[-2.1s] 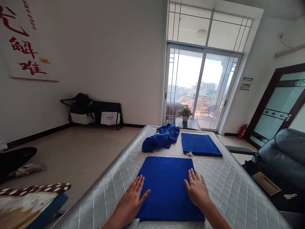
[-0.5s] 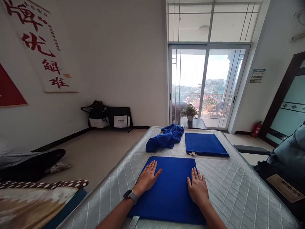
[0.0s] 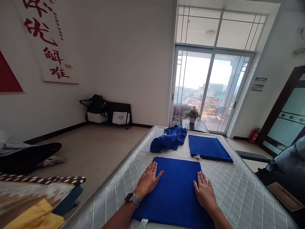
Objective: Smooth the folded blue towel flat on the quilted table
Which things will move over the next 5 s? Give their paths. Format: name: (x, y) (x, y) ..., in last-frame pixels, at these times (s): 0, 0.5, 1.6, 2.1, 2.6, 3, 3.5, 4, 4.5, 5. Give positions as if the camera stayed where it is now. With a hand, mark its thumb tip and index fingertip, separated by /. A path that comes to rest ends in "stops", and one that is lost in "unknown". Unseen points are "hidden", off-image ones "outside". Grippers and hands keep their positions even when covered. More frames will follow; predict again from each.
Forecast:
folded blue towel: (174, 188) (175, 187) (169, 182) (173, 186) (173, 186) (173, 183) (171, 184) (174, 188) (174, 188) (173, 185)
left hand: (162, 173)/(157, 163) (162, 173)/(157, 163) (200, 168)/(199, 165) (159, 167)/(155, 159) (159, 168)/(154, 160) (159, 167)/(154, 158) (199, 185)/(198, 174) (161, 177)/(156, 166) stops
right hand: (195, 184)/(198, 174) (193, 170)/(196, 163) (196, 173)/(196, 164) (194, 171)/(197, 163) (194, 176)/(195, 166) (194, 183)/(198, 174) (196, 185)/(196, 174) (195, 183)/(198, 174) (193, 175)/(196, 168) (193, 170)/(196, 163)

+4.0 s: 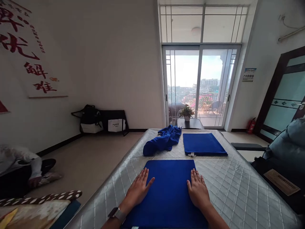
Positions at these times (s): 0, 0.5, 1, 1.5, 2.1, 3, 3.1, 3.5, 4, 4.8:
left hand: (153, 180)/(149, 170) (153, 181)/(148, 170) (153, 181)/(148, 171) (187, 172)/(185, 164) (166, 167)/(163, 160) (155, 168)/(150, 161) (155, 168)/(150, 161) (160, 169)/(157, 161) (187, 184)/(185, 172) (151, 187)/(149, 175)
right hand: (188, 181)/(192, 172) (187, 174)/(190, 166) (187, 168)/(190, 160) (188, 169)/(190, 161) (187, 168)/(190, 160) (188, 179)/(192, 169) (188, 180)/(193, 171) (189, 181)/(193, 171) (191, 182)/(193, 171) unknown

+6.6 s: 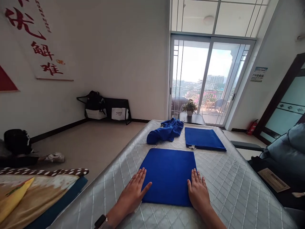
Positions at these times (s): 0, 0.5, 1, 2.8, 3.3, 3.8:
left hand: (148, 186)/(147, 171) (148, 187)/(148, 171) (180, 218)/(183, 194) unknown
right hand: (189, 182)/(192, 171) (188, 197)/(193, 184) (190, 199)/(194, 185) (189, 198)/(193, 186) (190, 202)/(193, 188) (190, 188)/(192, 176)

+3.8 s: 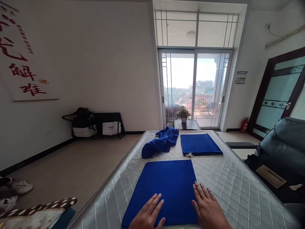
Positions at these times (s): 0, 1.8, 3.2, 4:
folded blue towel: (165, 189) (165, 172) (170, 171) (169, 171)
right hand: (190, 199)/(191, 186) (185, 171)/(185, 163) (186, 166)/(184, 158) (187, 165)/(184, 158)

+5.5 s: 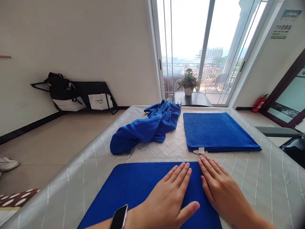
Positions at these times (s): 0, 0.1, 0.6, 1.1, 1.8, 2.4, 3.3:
folded blue towel: (155, 200) (155, 200) (166, 198) (157, 199) (148, 199) (163, 201) (157, 203)
left hand: (194, 208)/(195, 171) (209, 212)/(205, 172) (141, 191)/(143, 163) (122, 189)/(122, 163) (192, 224)/(190, 175) (137, 197)/(138, 167) (146, 209)/(146, 173)
right hand: (203, 179)/(196, 163) (203, 180)/(195, 165) (201, 179)/(195, 163) (201, 182)/(193, 162) (198, 192)/(196, 168) (198, 191)/(198, 167) (201, 204)/(200, 178)

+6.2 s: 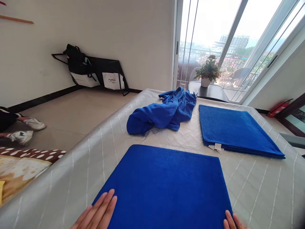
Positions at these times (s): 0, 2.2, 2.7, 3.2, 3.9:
folded blue towel: hidden hidden (169, 187) (169, 192) (164, 224)

